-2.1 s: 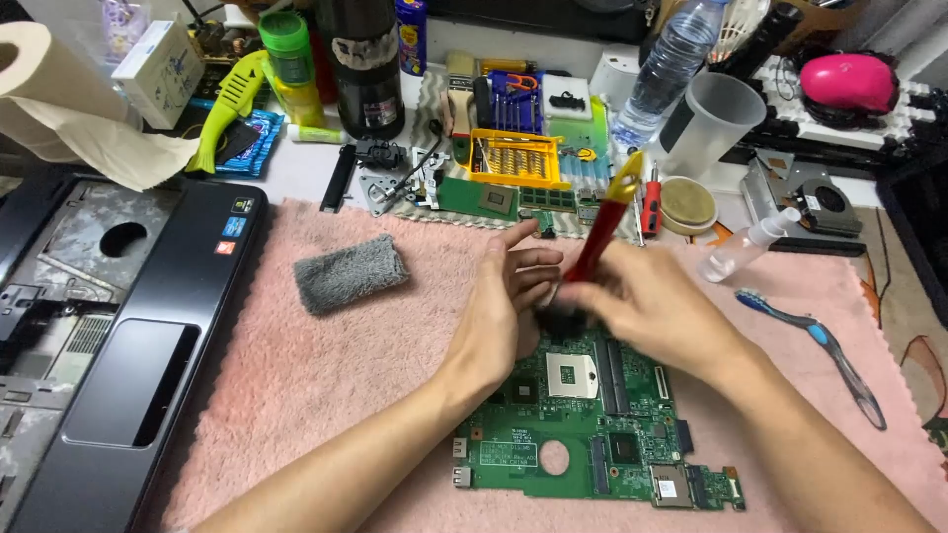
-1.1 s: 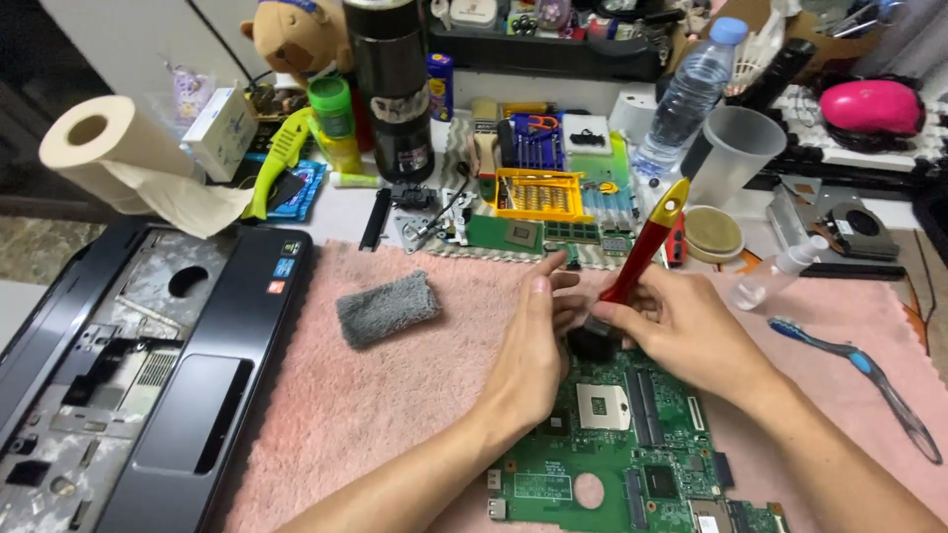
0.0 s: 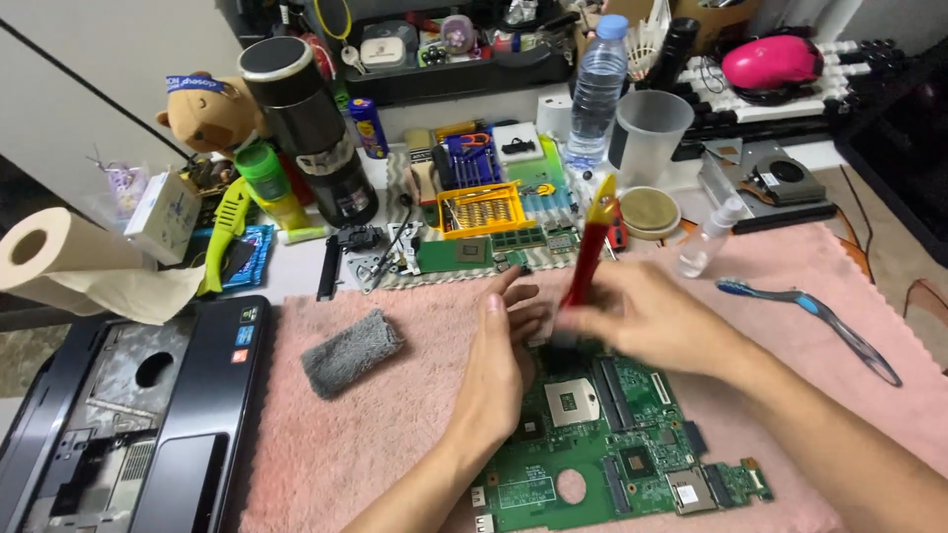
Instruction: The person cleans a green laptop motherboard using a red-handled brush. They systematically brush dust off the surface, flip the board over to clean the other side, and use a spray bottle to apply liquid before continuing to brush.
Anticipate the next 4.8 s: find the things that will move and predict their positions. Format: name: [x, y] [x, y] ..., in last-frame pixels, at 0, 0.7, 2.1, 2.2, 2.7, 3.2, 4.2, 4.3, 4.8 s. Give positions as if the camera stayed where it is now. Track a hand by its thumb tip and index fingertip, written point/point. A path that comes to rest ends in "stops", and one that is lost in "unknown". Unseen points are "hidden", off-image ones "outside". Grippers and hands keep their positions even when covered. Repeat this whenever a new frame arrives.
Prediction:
red and yellow handled brush: [587, 261] [597, 262] [634, 266] [639, 263] [681, 284] [673, 279] [706, 278] [707, 286] [757, 271]
left hand: [488, 302]/[526, 270] [493, 304]/[527, 271] [493, 307]/[529, 275] [505, 319]/[532, 275] [552, 332]/[553, 284] [555, 331]/[558, 282] [634, 441]/[575, 291] stops
right hand: [555, 324]/[541, 312] [567, 309]/[568, 299] [591, 308]/[590, 295] [599, 304]/[608, 299] [629, 311]/[643, 318] [621, 313]/[618, 315] [647, 307]/[653, 330] [641, 316]/[643, 326] [681, 296]/[681, 289]

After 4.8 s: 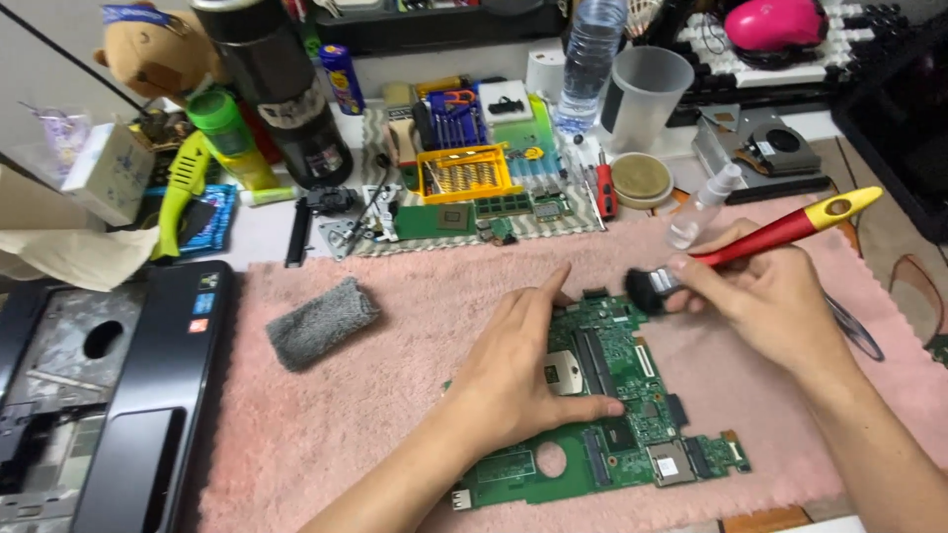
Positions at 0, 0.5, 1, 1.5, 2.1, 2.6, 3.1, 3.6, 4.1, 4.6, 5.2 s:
red and yellow handled brush: [752, 244] [742, 239] [805, 270] [817, 267] [806, 266] [738, 273] [698, 287] [689, 296] [684, 303] [705, 314] [693, 330]
left hand: [620, 413]/[565, 261] [620, 416]/[565, 265] [618, 422]/[581, 320] [622, 425]/[597, 325] [609, 419]/[577, 323] [609, 429]/[575, 315] [609, 431]/[577, 325] [609, 424]/[580, 327] stops
right hand: [672, 270]/[673, 263] [694, 263]/[693, 266] [718, 277]/[732, 288] [732, 263]/[748, 274] [729, 267]/[739, 269] [660, 291]/[647, 284] [640, 320]/[635, 325] [635, 329]/[631, 340] [640, 331]/[643, 347] [641, 335]/[640, 344] [654, 355]/[659, 362]

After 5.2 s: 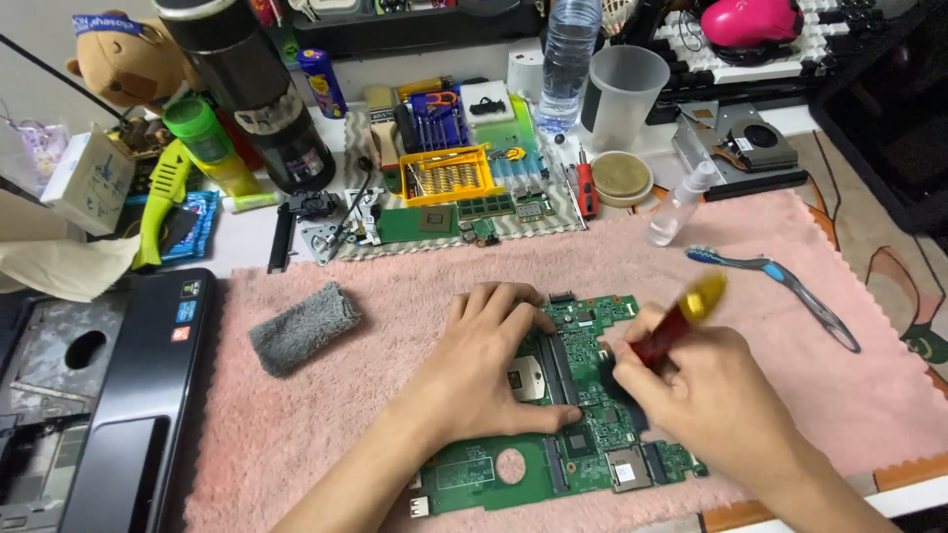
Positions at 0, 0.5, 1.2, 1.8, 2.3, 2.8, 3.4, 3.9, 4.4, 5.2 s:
red and yellow handled brush: [662, 336] [705, 322] [589, 297] [563, 309] [582, 294] [534, 400] [525, 365] [617, 286] [637, 303] [631, 288]
left hand: [574, 424]/[547, 331] [577, 424]/[548, 334] [553, 430]/[532, 332] [553, 431]/[537, 331] [538, 436]/[544, 326] [523, 405]/[528, 331] [524, 405]/[527, 339] [532, 368]/[525, 346] [542, 353]/[533, 335] [545, 363]/[536, 333]
right hand: [624, 360]/[629, 367] [633, 340]/[628, 346] [545, 318]/[558, 341] [535, 369]/[559, 396] [553, 345]/[564, 343] [540, 395]/[548, 403] [529, 409]/[532, 407] [610, 320]/[602, 324] [618, 345]/[605, 349] [604, 356]/[610, 337]

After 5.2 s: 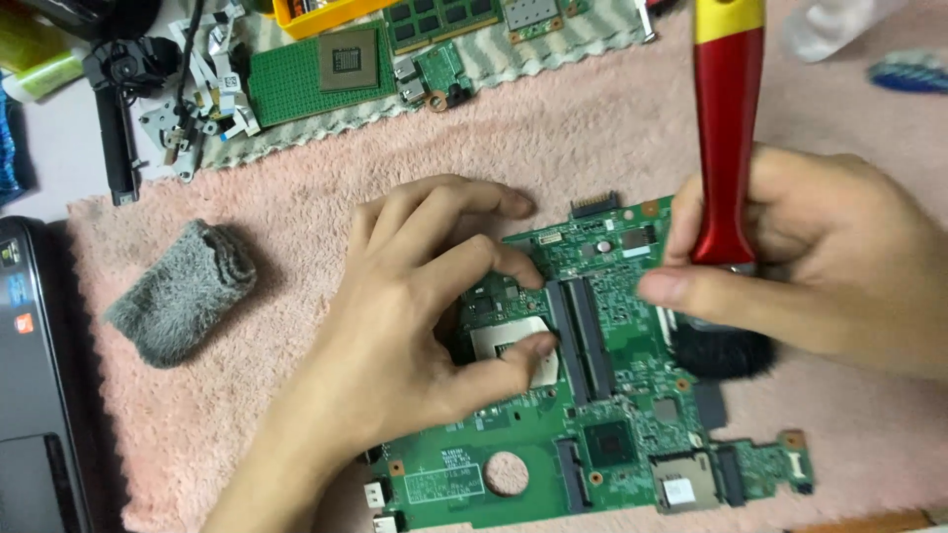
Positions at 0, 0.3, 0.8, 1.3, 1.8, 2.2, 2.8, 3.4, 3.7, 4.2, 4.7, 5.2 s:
red and yellow handled brush: [724, 170] [778, 158] [775, 521] [742, 481] [649, 443] [741, 479] [769, 426] [802, 529] [805, 529] [840, 497] outside [906, 531]
left hand: [546, 347]/[529, 292] [553, 379]/[534, 297] [561, 358]/[529, 290] [575, 338]/[542, 283] [576, 334]/[545, 290] [578, 340]/[542, 298] [576, 338]/[542, 292] [580, 330]/[549, 290] [581, 334]/[547, 289] [577, 339]/[548, 281] [562, 349]/[540, 296] [566, 352]/[557, 290]
right hand: [654, 299]/[669, 265] [696, 286]/[692, 223] [602, 485]/[601, 453] [575, 449]/[594, 428] [541, 449]/[599, 490] [575, 440]/[576, 422] [608, 436]/[623, 420] [614, 461]/[626, 453] [624, 508]/[640, 497] [648, 457]/[647, 437] outside/[593, 492] outside/[630, 481]

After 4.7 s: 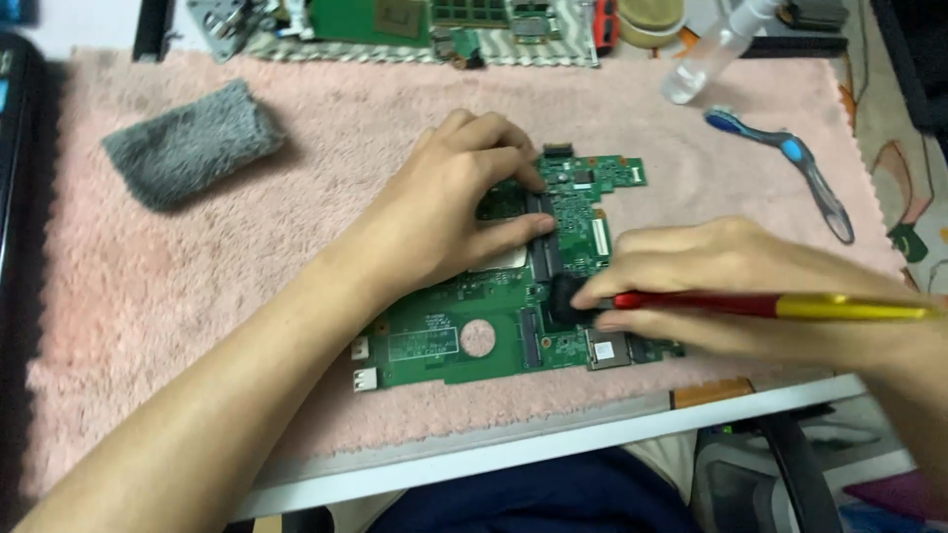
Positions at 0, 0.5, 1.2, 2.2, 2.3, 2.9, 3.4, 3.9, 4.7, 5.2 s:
red and yellow handled brush: [726, 303] [751, 278] [710, 260] [695, 285] [702, 295] [673, 312] [609, 348] [592, 326] [829, 358] [797, 388]
left hand: [550, 230]/[538, 194] [555, 228]/[550, 190] [559, 229]/[557, 188] [563, 249]/[552, 184] [565, 248]/[551, 185] [564, 255]/[553, 185] [565, 258]/[554, 189] [564, 260]/[554, 190] [569, 261]/[561, 197] [574, 256]/[572, 192]
right hand: [608, 335]/[574, 313] [654, 320]/[600, 300] [613, 313]/[600, 314] [613, 313]/[588, 309] [628, 319]/[603, 312] [620, 336]/[601, 334] [629, 386]/[623, 374] [634, 351]/[621, 355] [723, 371]/[696, 359] [745, 394]/[728, 410]

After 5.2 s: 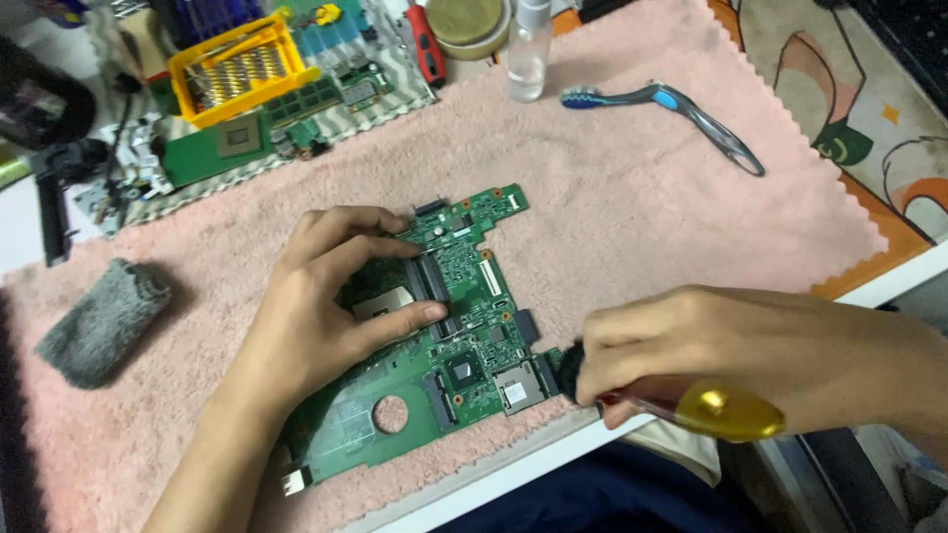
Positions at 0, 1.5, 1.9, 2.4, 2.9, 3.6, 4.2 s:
red and yellow handled brush: [667, 397] [840, 284] [729, 191] [725, 194] [728, 201] [718, 202] [717, 203]
green laptop motherboard: [415, 339] [352, 336] [315, 318] [300, 322] [354, 339] [340, 358] [340, 363]
left hand: [438, 317]/[420, 255] [358, 330]/[309, 231] [293, 303]/[266, 211] [259, 297]/[265, 212] [386, 348]/[311, 241] [371, 372]/[292, 257] [372, 380]/[293, 257]
right hand: [604, 424]/[613, 433] [755, 365]/[839, 343] [729, 163]/[686, 235] [732, 156]/[678, 234] [740, 163]/[684, 244] [716, 174]/[674, 243] [713, 173]/[672, 243]

